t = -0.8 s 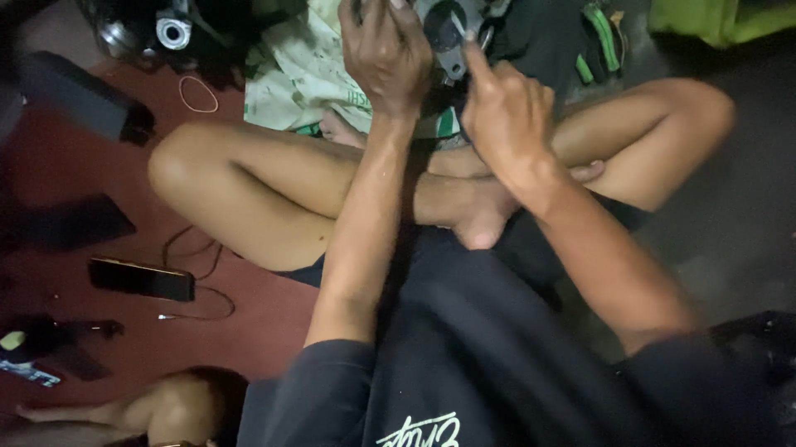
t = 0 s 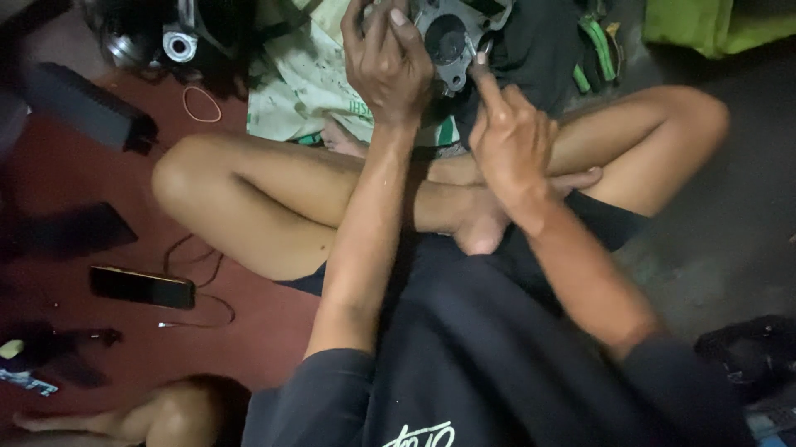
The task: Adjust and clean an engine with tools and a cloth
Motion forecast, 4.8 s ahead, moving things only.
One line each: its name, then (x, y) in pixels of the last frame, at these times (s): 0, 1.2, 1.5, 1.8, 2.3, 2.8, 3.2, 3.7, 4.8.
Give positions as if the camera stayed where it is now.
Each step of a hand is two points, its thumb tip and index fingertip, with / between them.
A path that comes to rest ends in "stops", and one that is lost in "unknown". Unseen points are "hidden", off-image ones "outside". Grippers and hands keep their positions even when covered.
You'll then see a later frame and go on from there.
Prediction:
grey metal cylinder head: (448, 27) (457, 18) (460, 14) (455, 20) (451, 15) (453, 19) (450, 18) (454, 16) (444, 30)
thin metal scraper tool: (480, 50) (478, 44) (485, 29) (473, 0) (466, 32) (472, 36) (462, 63) (466, 68) hidden
dark grey cloth: (537, 56) (537, 56) (537, 56) (537, 56) (537, 56) (537, 56) (537, 56) (537, 56) (555, 27)
left hand: (395, 16)/outside (395, 22)/outside (397, 21)/outside (391, 25)/outside (387, 21)/outside (388, 22)/outside (387, 27)/outside (392, 24)/outside (418, 34)/(389, 45)
right hand: (494, 100)/(477, 58) (495, 75)/(476, 54) (506, 66)/(482, 46) (510, 25)/(479, 10) (512, 47)/(477, 37) (502, 63)/(474, 40) (500, 85)/(471, 59) (501, 99)/(469, 64) (507, 82)/(506, 62)

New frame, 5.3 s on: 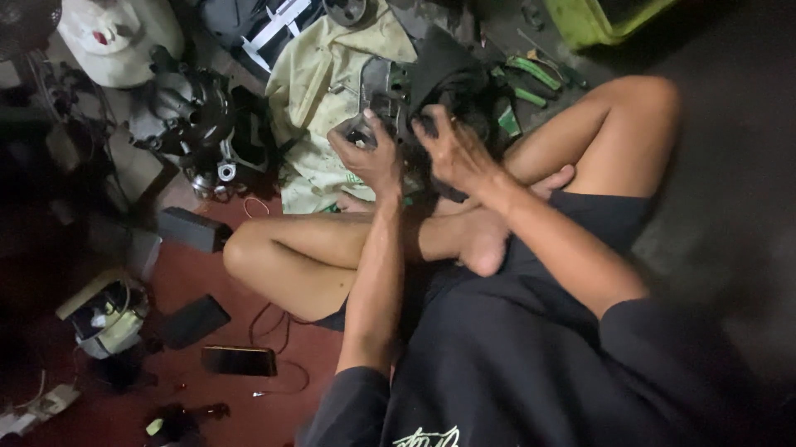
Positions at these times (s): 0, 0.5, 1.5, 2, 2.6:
dark grey cloth: (448, 89) (462, 102) (453, 99) (450, 131) (450, 131)
green-handled pliers: (531, 79) (531, 79) (531, 79) (522, 80) (511, 81)
left hand: (366, 115)/(353, 126) (366, 115)/(351, 127) (361, 117)/(346, 128) (322, 111)/(316, 123) (321, 111)/(305, 126)
right hand: (429, 143)/(417, 129) (465, 143)/(459, 139) (432, 145)/(413, 125) (487, 107)/(486, 97) (494, 93)/(529, 51)

